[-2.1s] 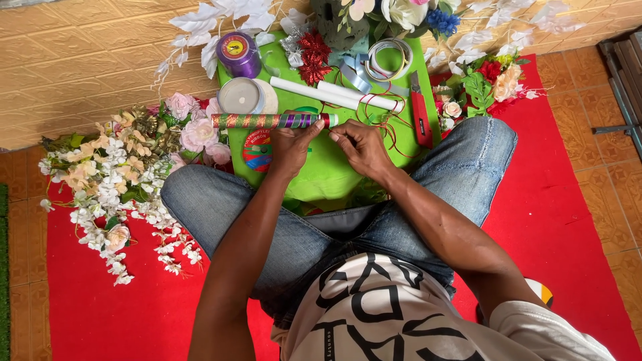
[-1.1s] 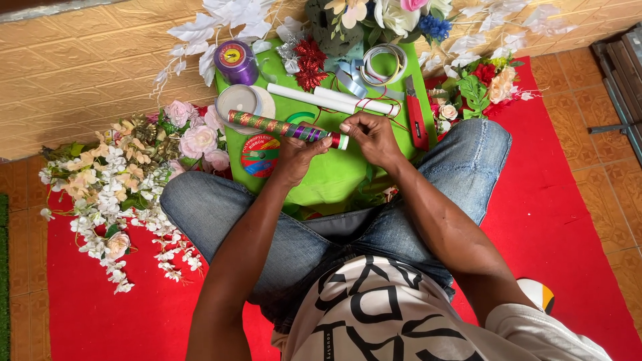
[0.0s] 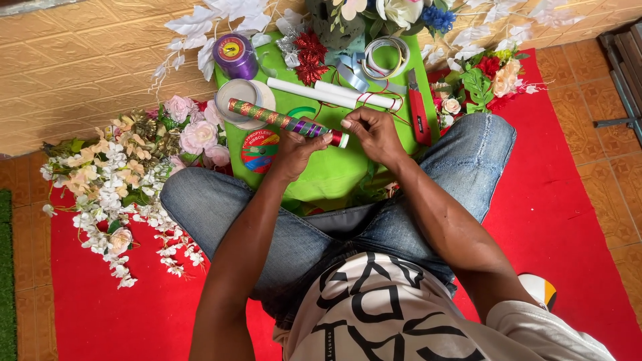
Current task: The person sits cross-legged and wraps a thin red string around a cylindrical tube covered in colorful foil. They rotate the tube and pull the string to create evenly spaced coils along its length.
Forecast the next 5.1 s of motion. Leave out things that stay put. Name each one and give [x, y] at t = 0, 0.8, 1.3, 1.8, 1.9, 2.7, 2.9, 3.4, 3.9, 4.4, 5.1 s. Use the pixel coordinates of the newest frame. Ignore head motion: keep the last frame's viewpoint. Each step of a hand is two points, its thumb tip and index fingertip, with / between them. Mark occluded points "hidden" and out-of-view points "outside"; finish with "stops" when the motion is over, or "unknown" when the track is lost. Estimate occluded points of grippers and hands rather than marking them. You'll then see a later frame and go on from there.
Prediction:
colorful foil-wrapped tube: [288, 122] [278, 123] [282, 121] [283, 118] [283, 115] [301, 87] [302, 87] [299, 91] [293, 96] [295, 94] [266, 98]
left hand: [332, 136]/[324, 132] [330, 126]/[319, 127] [333, 133]/[324, 131] [329, 135]/[316, 119] [328, 136]/[311, 114] [326, 134]/[313, 102] [326, 136]/[313, 101] [318, 128]/[312, 104] [322, 134]/[315, 118] [319, 137]/[314, 112] [298, 115]/[291, 113]
right hand: [343, 122]/[343, 126] [332, 135]/[331, 134] [342, 127]/[339, 127] [338, 125]/[332, 130] [337, 126]/[331, 130] [335, 132]/[331, 129] stops

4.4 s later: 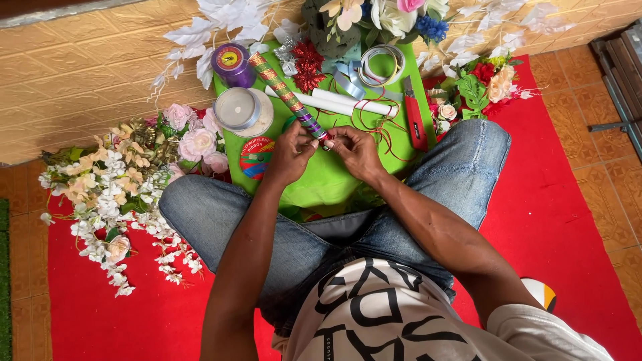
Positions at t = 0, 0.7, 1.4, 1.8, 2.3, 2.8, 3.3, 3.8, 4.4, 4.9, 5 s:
colorful foil-wrapped tube: [291, 101] [262, 105] [277, 105] [268, 107] [280, 107] [273, 108] [296, 105] [327, 109] [333, 135] stops
thin red string: [376, 120] [371, 122] [374, 120] [360, 120] [365, 131] [366, 129] [364, 131] [365, 126] [357, 139] stops
left hand: [315, 143]/[310, 118] [294, 122]/[288, 119] [298, 127]/[291, 125] [293, 124]/[287, 124] [304, 128]/[300, 124] [300, 126]/[297, 118] [314, 134]/[305, 129] [310, 141]/[309, 122] [306, 141]/[315, 130] stops
right hand: [326, 143]/[327, 132] [327, 139]/[327, 135] [342, 130]/[343, 115] [360, 117]/[369, 94] [325, 146]/[322, 137] [327, 143]/[328, 123] [321, 156]/[320, 138] [334, 146]/[332, 125] [393, 94]/[403, 85] stops

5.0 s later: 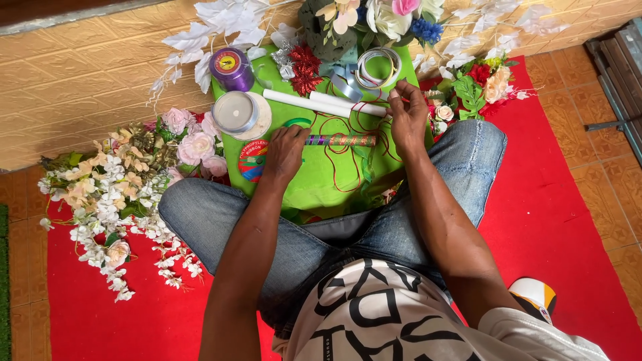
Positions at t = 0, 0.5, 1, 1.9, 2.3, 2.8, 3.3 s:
light blue ribbon piece: [346, 83] [346, 83] [346, 83] [346, 83] [346, 83] [343, 80] [318, 98]
left hand: [300, 144]/[308, 132] [286, 128]/[282, 111] [266, 123]/[274, 117] [246, 121]/[256, 117] [253, 121]/[258, 117] [274, 121]/[277, 115] [291, 124]/[292, 118]
right hand: [393, 92]/[397, 84] [394, 86]/[393, 82] [372, 118]/[368, 114] [387, 103]/[382, 104] [410, 91]/[401, 93] [347, 106]/[345, 91] [316, 156]/[305, 145]

